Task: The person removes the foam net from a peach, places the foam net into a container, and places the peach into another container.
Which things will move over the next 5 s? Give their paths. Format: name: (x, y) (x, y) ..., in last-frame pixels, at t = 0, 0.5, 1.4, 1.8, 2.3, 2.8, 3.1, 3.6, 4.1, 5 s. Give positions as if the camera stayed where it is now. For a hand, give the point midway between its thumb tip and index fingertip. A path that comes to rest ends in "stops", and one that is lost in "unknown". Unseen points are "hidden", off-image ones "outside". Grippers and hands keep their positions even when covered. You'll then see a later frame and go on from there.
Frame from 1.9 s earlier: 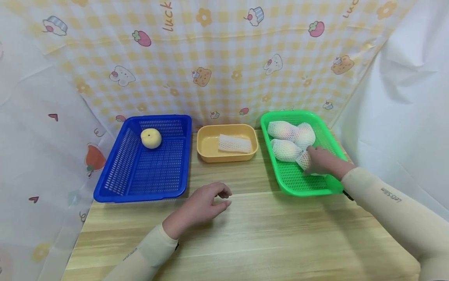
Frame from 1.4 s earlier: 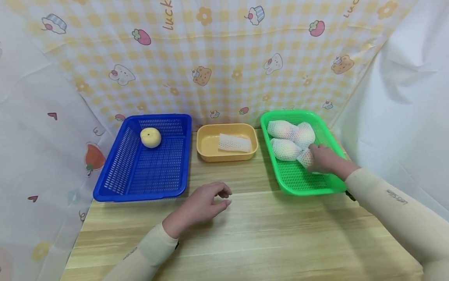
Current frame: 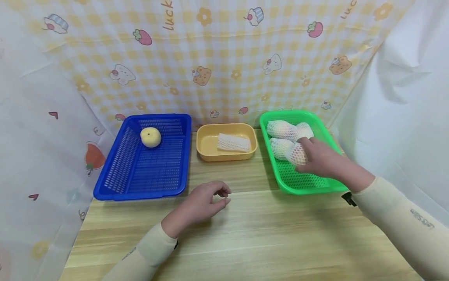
yellow peach with pink blush: (301, 155) (275, 164) (243, 180) (239, 185) (235, 194) (234, 195) (235, 196) (239, 200) stops
white foam net: (299, 155) (273, 164) (241, 181) (238, 185) (233, 194) (233, 195) (234, 196) (238, 201) stops
left hand: (227, 198) (226, 197) (222, 194) stops
right hand: (295, 156) (270, 165) (239, 183) (236, 187) (231, 196) (229, 196) (229, 196) (236, 197) (239, 200) (236, 202)

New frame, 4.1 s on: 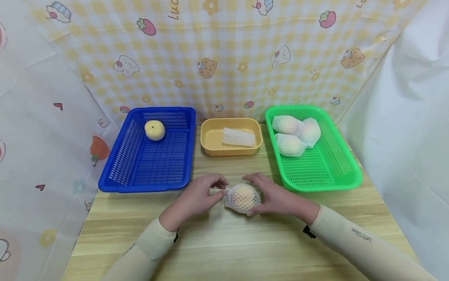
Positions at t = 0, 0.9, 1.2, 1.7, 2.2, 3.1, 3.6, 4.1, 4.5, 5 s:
yellow peach with pink blush: (244, 197) (241, 197) (246, 190) (245, 188) (245, 188) (239, 187) (237, 186) (235, 182) (233, 179) (232, 179)
white foam net: (243, 198) (241, 198) (246, 190) (246, 188) (245, 188) (241, 187) (241, 186) (240, 182) stops
left hand: (225, 190) (224, 190) (223, 188) (227, 188) (228, 186) (231, 187) (230, 186) (227, 183) (227, 180) (226, 179)
right hand: (243, 197) (240, 198) (244, 190) (244, 189) (241, 188) (236, 190) (235, 188) (238, 184) (243, 180) (247, 180)

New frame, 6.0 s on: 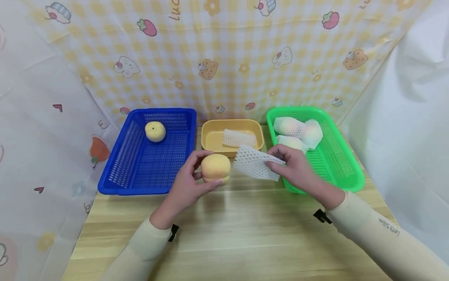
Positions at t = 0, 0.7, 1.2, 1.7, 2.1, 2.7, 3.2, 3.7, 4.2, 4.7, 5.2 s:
yellow peach with pink blush: (215, 169) (210, 166) (209, 166) (205, 167) (200, 167) (197, 167) (195, 166) (195, 166) (193, 162) (198, 163) (198, 159)
white foam net: (257, 163) (244, 140) (231, 135) (223, 140) stops
left hand: (215, 168) (208, 165) (207, 165) (205, 166) (199, 166) (196, 166) (194, 165) (194, 164) (192, 161) (197, 162) (197, 159)
right hand: (264, 162) (250, 138) (234, 131) (224, 135) (223, 139) (223, 142) (222, 139) (222, 135) (224, 148) (240, 165) (240, 174)

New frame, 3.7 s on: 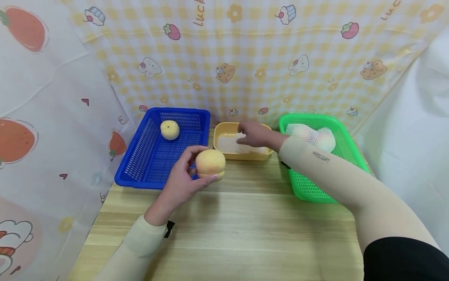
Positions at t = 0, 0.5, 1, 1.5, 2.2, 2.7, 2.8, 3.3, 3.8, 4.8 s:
yellow peach with pink blush: (210, 165) (208, 160) (212, 161) (214, 157) (189, 111) (185, 103) (184, 104) (188, 120) (191, 125) (193, 131)
left hand: (209, 163) (207, 159) (211, 161) (212, 158) (187, 109) (183, 100) (183, 102) (185, 117) (188, 119) (188, 123)
right hand: (236, 137) (238, 150) (253, 167) (252, 175) (253, 183) (254, 187) (254, 187) (252, 191) (254, 192) (255, 195)

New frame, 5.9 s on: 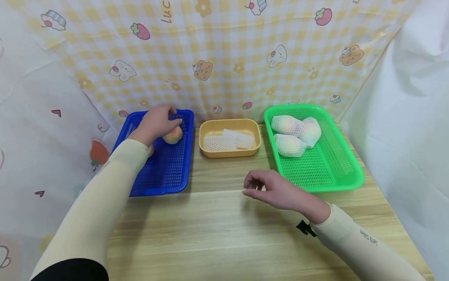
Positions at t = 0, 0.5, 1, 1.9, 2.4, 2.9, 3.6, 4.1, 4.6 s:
peach wrapped in white foam net: (290, 145) (290, 145) (290, 145) (290, 145) (290, 145) (287, 145) (286, 144) (285, 143) (286, 135)
left hand: (175, 116) (207, 149) (223, 185) (224, 187) (225, 190) (227, 195) (229, 201) (229, 204) (225, 201)
right hand: (242, 193) (245, 190) (245, 190) (264, 163) (287, 137) (285, 147) (280, 148) (282, 145) (285, 138)

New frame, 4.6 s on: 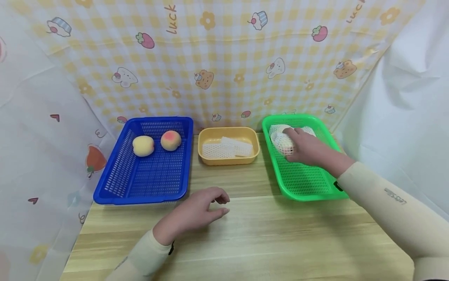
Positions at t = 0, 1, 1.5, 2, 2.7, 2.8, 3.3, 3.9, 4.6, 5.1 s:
peach wrapped in white foam net: (286, 143) (262, 160) (241, 182) (234, 200) (233, 207) (234, 208) (236, 213) (239, 213) (235, 211) (238, 197)
left hand: (226, 208) (218, 202) (216, 199) (217, 201) (218, 203) (218, 203) (219, 203) (218, 202) (218, 202) (214, 194)
right hand: (284, 145) (258, 162) (237, 185) (231, 203) (228, 211) (228, 212) (232, 218) (238, 216) (232, 215) (236, 200)

